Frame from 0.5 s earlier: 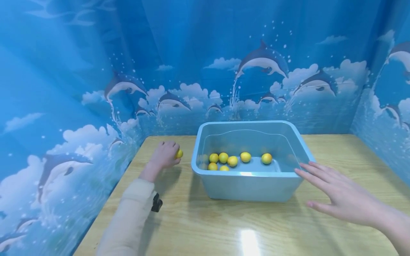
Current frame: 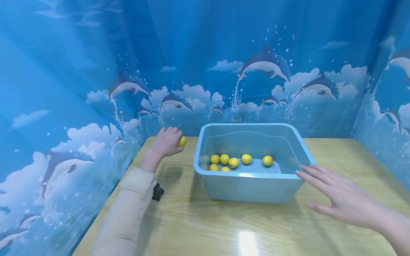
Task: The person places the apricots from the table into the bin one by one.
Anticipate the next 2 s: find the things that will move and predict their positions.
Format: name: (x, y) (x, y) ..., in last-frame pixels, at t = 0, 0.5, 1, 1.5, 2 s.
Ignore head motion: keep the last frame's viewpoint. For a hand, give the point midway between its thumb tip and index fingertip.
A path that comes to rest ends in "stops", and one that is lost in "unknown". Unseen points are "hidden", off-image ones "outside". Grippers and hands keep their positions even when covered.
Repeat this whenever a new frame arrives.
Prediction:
yellow apricot: (182, 141) (187, 131) (203, 128) (220, 133) (225, 140)
left hand: (181, 143) (186, 133) (202, 130) (219, 135) (224, 136)

